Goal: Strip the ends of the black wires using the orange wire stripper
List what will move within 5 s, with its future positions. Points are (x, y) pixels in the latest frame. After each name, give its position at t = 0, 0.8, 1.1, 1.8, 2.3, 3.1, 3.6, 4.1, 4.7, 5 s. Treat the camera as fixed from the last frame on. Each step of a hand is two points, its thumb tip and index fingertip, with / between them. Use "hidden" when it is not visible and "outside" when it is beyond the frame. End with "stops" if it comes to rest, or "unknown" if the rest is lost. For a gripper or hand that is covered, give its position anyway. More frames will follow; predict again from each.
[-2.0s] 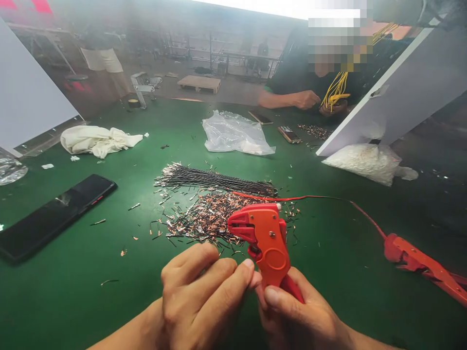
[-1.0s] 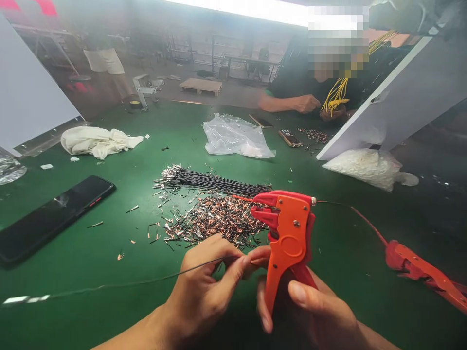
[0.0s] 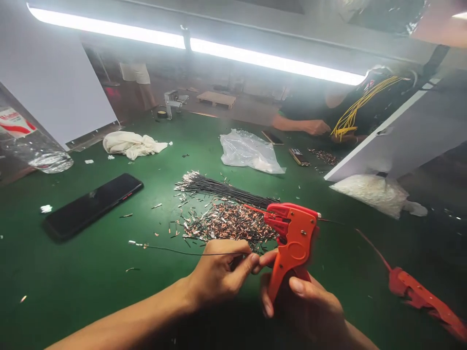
orange wire stripper: (296, 245) (302, 244) (301, 238) (296, 240) (288, 255) (283, 263) (286, 268) (289, 260) (290, 255) (289, 256)
black wire with metal terminal: (196, 254) (200, 254) (206, 236) (164, 219) (155, 232) (169, 233) (170, 231) (176, 233) (188, 238) (183, 239)
left hand: (258, 258)/(254, 275) (262, 259)/(257, 276) (255, 242)/(250, 264) (227, 209)/(227, 225) (223, 212)/(225, 226) (234, 221)/(234, 237) (234, 222)/(234, 241) (235, 226)/(234, 246) (236, 228)/(235, 273) (239, 235)/(242, 220)
right hand: (294, 281)/(265, 265) (300, 281)/(270, 266) (298, 272)/(272, 260) (297, 276)/(273, 272) (294, 300)/(265, 290) (295, 316)/(261, 301) (294, 321)/(268, 314) (293, 308)/(281, 318) (287, 287)/(286, 305) (291, 287)/(286, 302)

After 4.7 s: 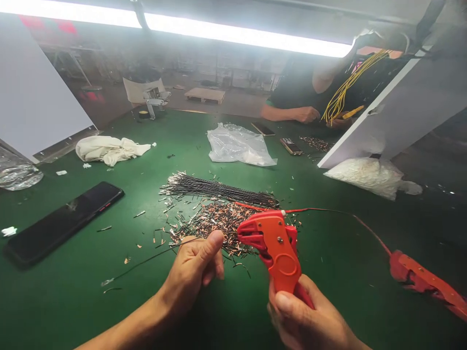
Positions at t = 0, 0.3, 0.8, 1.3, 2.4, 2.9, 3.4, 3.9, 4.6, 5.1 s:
orange wire stripper: (282, 256) (281, 257) (279, 262) (280, 260) (298, 237) (296, 235) (284, 233) (269, 232) (260, 234) (289, 213)
black wire with metal terminal: (161, 254) (150, 258) (156, 258) (162, 246) (216, 264) (216, 271) (215, 275) (215, 273) (209, 279) (197, 274)
left hand: (216, 235)/(221, 284) (221, 242)/(223, 226) (223, 237)/(229, 242) (224, 239)/(232, 241) (245, 272)/(254, 269) (254, 283)/(259, 279) (262, 285)/(261, 287) (261, 281)/(257, 294) (258, 281)/(256, 293) (247, 276)/(254, 278)
right hand: (279, 295)/(281, 313) (283, 294)/(281, 308) (283, 308)/(273, 332) (285, 309)/(269, 321) (276, 270)/(273, 258) (274, 267)/(273, 255) (273, 265)/(270, 254) (274, 264)/(272, 256) (272, 260)/(264, 244) (279, 233)/(274, 227)

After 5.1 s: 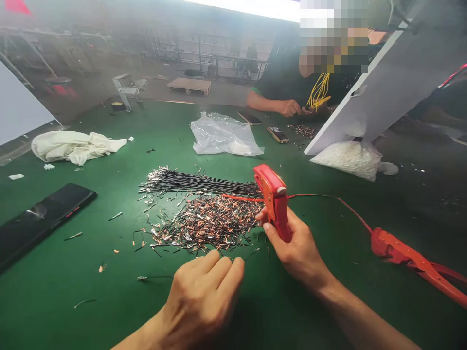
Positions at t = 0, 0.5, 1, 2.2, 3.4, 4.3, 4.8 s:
orange wire stripper: (276, 202) (272, 225) (261, 249) (259, 247) (264, 250) (284, 214) (266, 237)
black wire with metal terminal: (179, 276) (173, 249) (199, 258) (205, 270) (180, 278) (174, 253) (218, 254)
left hand: (234, 271)/(241, 272) (197, 252)/(203, 250) (219, 259)/(230, 262) (225, 266)/(241, 263) (234, 267)/(245, 266) (223, 250)/(231, 252) (228, 262)/(240, 263)
right hand: (266, 224)/(261, 217) (281, 282)/(258, 264) (292, 320)/(259, 316) (290, 327)/(240, 293) (275, 285)/(265, 320) (277, 242)/(258, 235) (269, 264)/(245, 266)

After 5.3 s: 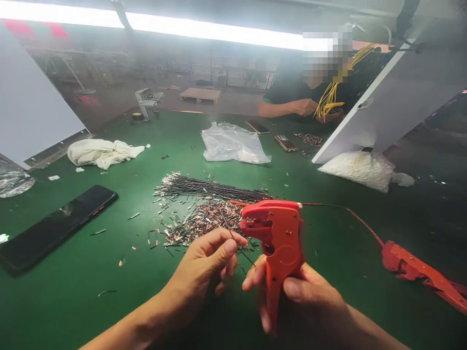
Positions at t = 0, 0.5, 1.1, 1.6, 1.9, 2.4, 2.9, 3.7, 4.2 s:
orange wire stripper: (284, 249) (286, 245) (279, 230) (281, 232) (280, 245) (273, 260) (271, 264) stops
black wire with metal terminal: (238, 243) (217, 239) (207, 227) (199, 217) (193, 210) (192, 209) (192, 209) (188, 208) (191, 210)
left hand: (238, 240)/(245, 248) (222, 228)/(221, 228) (249, 306)/(266, 329) (254, 303)/(260, 324) (215, 218)/(211, 221) (214, 218)/(212, 222) (214, 216)/(207, 231) (213, 215)/(208, 226) (215, 218)/(204, 234)
right hand: (287, 285)/(250, 283) (280, 296)/(258, 272) (283, 290)/(260, 251) (292, 303)/(260, 253) (286, 320)/(254, 266) (265, 329)/(246, 286) (263, 329)/(246, 294) (270, 321)/(248, 295) (267, 317)/(253, 304)

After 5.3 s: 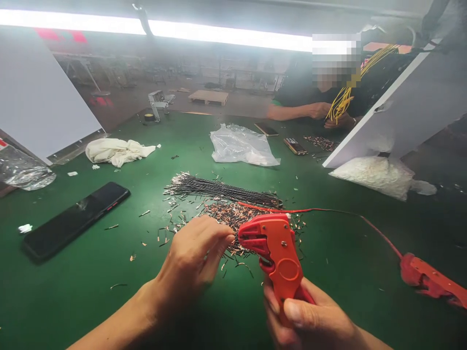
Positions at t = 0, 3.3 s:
left hand: (228, 238)/(235, 243) (213, 239)/(224, 236)
right hand: (290, 314)/(280, 320) (286, 312)/(265, 309)

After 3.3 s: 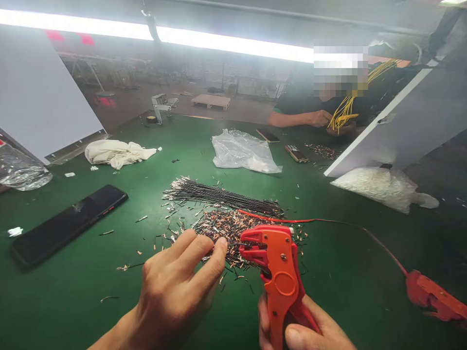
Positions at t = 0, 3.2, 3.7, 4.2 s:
black wire with metal terminal: (157, 262) (152, 269) (148, 278) hidden
left hand: (213, 251)/(225, 249) (223, 250)/(238, 255) (216, 249)/(235, 256) (224, 254)/(236, 258)

